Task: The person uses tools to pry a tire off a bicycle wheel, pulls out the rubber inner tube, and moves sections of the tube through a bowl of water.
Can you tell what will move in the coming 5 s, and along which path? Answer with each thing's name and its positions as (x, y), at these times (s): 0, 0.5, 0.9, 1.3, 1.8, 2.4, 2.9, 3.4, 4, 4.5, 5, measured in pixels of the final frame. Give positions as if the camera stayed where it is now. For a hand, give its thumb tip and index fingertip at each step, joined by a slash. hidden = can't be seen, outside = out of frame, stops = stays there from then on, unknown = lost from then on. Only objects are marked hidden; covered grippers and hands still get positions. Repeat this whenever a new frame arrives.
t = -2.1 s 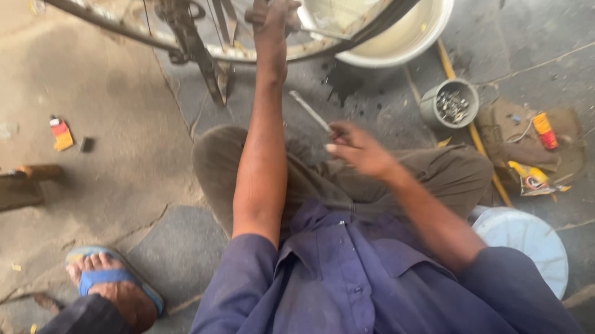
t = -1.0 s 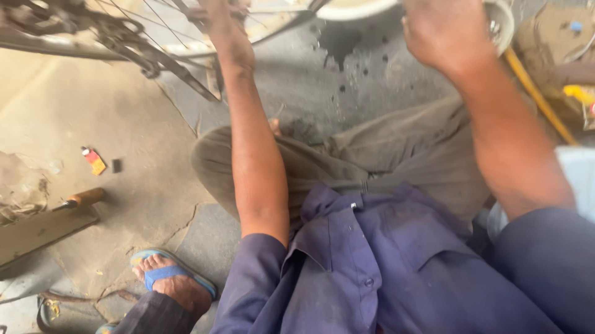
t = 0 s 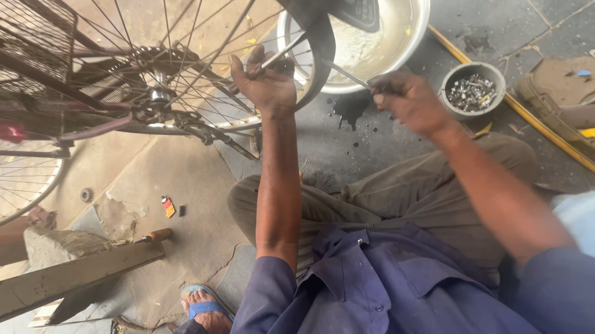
red-handled screwdriver: (272, 59) (269, 53) (260, 53) (255, 58) (246, 60) (252, 57) (220, 79) (193, 96) (193, 96) (192, 121) (356, 129)
red-handled flat screwdriver: (366, 84) (374, 50) (333, 93) (351, 78) (355, 67) (326, 84) (309, 93) (357, 91) (369, 72) (246, 111) (361, 114)
bicycle wheel with tire: (181, 70) (177, 72) (169, 70) (162, 67) (156, 76) (168, 71) (160, 82) (163, 79) (168, 80) (165, 80) (167, 93)
left hand: (231, 63)/(261, 51) (227, 65)/(255, 58) (226, 56)/(253, 52) (225, 56)/(252, 54) (213, 65)/(243, 60) (225, 52)/(260, 41) (225, 61)/(260, 53) (307, 96)/(284, 77) (317, 87)/(302, 80) (304, 102)/(294, 84) (267, 110)/(272, 94)
right hand: (377, 100)/(370, 88) (389, 57)/(376, 49) (338, 110)/(335, 98) (362, 89)/(354, 76) (364, 74)/(353, 66) (279, 103)/(275, 101) (317, 112)/(320, 103) (370, 113)/(363, 106) (377, 79)/(369, 70) (244, 107)/(243, 107) (365, 134)/(362, 124)

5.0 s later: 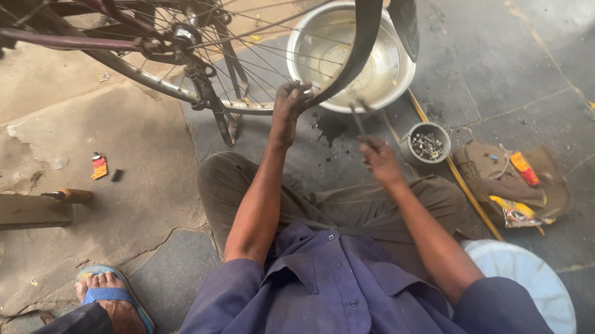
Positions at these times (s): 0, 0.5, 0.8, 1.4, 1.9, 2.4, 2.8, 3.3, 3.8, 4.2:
red-handled screwdriver: (372, 135) (393, 155) (393, 135) stops
red-handled flat screwdriver: (362, 131) (384, 133) (391, 95) (291, 90) (378, 126) (401, 98) (285, 70) (395, 107) (402, 86) (311, 70)
bicycle wheel with tire: (205, 32) (214, 28) (217, 28) (208, 25) (219, 47) (231, 45) (217, 26) (231, 43) (222, 34) (220, 26)
left hand: (294, 92)/(299, 82) (331, 100)/(317, 76) (338, 96)/(327, 81) (332, 95)/(312, 72) (350, 96)/(334, 77) (337, 99)/(325, 89) (333, 103)/(321, 77) (346, 98)/(331, 85) (338, 91)/(326, 81) (344, 104)/(331, 82)
right hand: (360, 148)/(358, 140) (389, 129)/(383, 120) (406, 93)/(395, 90) (310, 83)/(298, 73) (377, 150)/(374, 138) (409, 102)/(402, 99) (291, 65)/(277, 60) (400, 130)/(397, 113) (410, 95)/(401, 89) (308, 68)/(299, 62)

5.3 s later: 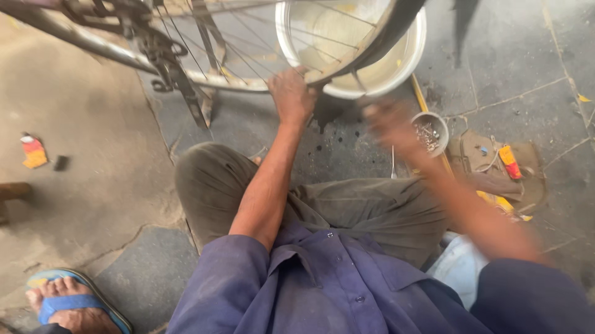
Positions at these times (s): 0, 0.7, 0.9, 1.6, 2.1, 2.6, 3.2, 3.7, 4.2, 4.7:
red-handled flat screwdriver: (367, 100) (328, 148) (368, 136) (266, 146) (376, 168) (388, 94) (405, 80) (323, 94) (359, 133) (404, 86)
bicycle wheel with tire: (186, 9) (192, 14) (190, 28) (192, 12) (184, 15) (198, 11) (206, 25) (189, 18) (188, 6) (194, 25)
left hand: (315, 91)/(306, 72) (320, 94)/(310, 68) (331, 98)/(320, 69) (340, 100)/(332, 70) (325, 92)/(316, 70) (326, 98)/(306, 81) (321, 94)/(303, 83) (323, 91)/(302, 78) (324, 93)/(302, 69) (327, 96)/(314, 81)
right hand: (365, 107)/(360, 102) (326, 153)/(334, 150) (361, 129)/(357, 133) (272, 129)/(258, 138) (376, 166)/(368, 163) (391, 115)/(385, 103) (417, 82)/(409, 79) (318, 97)/(315, 81) (353, 144)/(355, 131) (414, 95)/(405, 86)

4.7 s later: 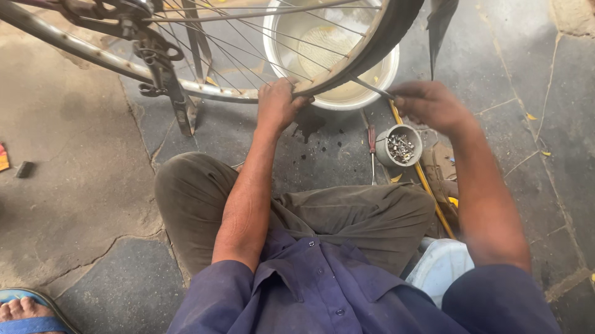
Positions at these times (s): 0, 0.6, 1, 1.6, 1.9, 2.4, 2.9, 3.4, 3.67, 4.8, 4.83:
red-handled flat screwdriver: (387, 95) (306, 97) (340, 146) (298, 138) (266, 171) (343, 198) (341, 184) (389, 119) (378, 105) (374, 140) (374, 132)
bicycle wheel with tire: (177, 13) outside (159, 21) outside outside outside outside outside outside outside outside
left hand: (311, 99)/(299, 84) (293, 89)/(288, 83) (305, 100)/(291, 77) (318, 103)/(310, 83) (325, 107)/(314, 80) (366, 72)/(358, 57) (332, 109)/(325, 84) (309, 106)/(298, 82) (312, 102)/(303, 79) (320, 103)/(310, 83) (319, 103)/(310, 83)
right hand: (395, 103)/(387, 95) (296, 103)/(281, 109) (342, 160)/(341, 154) (303, 136)/(287, 138) (278, 197)/(266, 191) (347, 186)/(342, 181) (339, 184)/(334, 179) (384, 136)/(373, 128) (389, 123)/(377, 111) (374, 158)/(371, 145) (379, 153)/(375, 141)

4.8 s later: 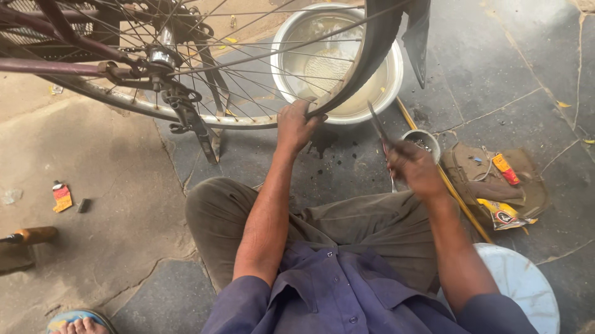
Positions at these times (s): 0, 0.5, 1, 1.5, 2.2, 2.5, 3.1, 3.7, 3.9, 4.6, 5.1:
red-handled flat screwdriver: (383, 135) (399, 96) (281, 132) (375, 126) (306, 139) (349, 150) (352, 149) (360, 111) (368, 125) (327, 138) (277, 118)
bicycle wheel with tire: (191, 48) (192, 53) (199, 47) (200, 68) (190, 60) (203, 54) (182, 45) (190, 46) (181, 56) (191, 74) (185, 54)
left hand: (325, 116)/(315, 99) (326, 117)/(316, 104) (278, 111)/(293, 96) (319, 117)/(307, 99) (325, 116)/(303, 90) (317, 110)/(302, 90) (353, 90)/(348, 88) (301, 107)/(286, 94) (308, 119)/(290, 99) (312, 117)/(294, 102) (316, 117)/(294, 96)
right hand: (390, 156)/(386, 144) (414, 105)/(405, 98) (287, 125)/(274, 124) (385, 137)/(380, 132) (307, 134)/(300, 142) (363, 166)/(351, 166) (355, 182)/(339, 173) (370, 130)/(371, 124) (376, 133)/(371, 135) (335, 141)/(323, 141) (264, 107)/(253, 111)

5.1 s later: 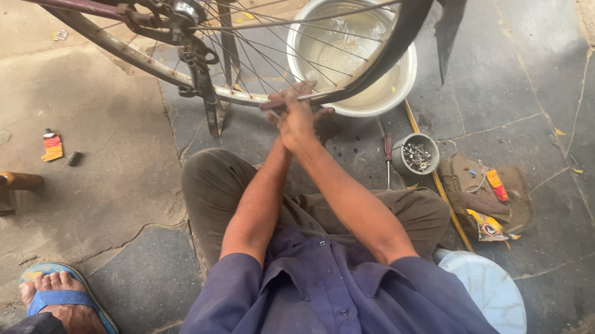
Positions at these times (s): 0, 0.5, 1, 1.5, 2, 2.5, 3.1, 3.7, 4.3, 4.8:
red-handled flat screwdriver: (296, 100) (322, 194) (356, 184) (347, 167) (413, 99) (401, 123) (343, 108) (399, 113) (359, 127) (332, 127)
bicycle wheel with tire: (214, 15) outside (219, 0) (209, 5) (214, 9) (210, 2) (206, 10) (219, 31) (219, 32) (216, 19)
left hand: (332, 109)/(314, 84) (327, 99)/(316, 80) (388, 60)/(376, 62) (336, 103)/(328, 82) (343, 106)/(330, 83) (350, 96)/(338, 85) (307, 98)/(295, 96) (325, 115)/(313, 96) (324, 113)/(314, 99) (324, 112)/(313, 90)
right hand: (285, 87)/(273, 89) (320, 188)/(313, 187) (355, 177)/(347, 177) (348, 180)/(345, 169) (426, 111)/(415, 102) (401, 109)/(390, 101) (331, 109)/(328, 111) (404, 125)/(397, 120) (352, 127)/(342, 125) (328, 130)/(319, 125)

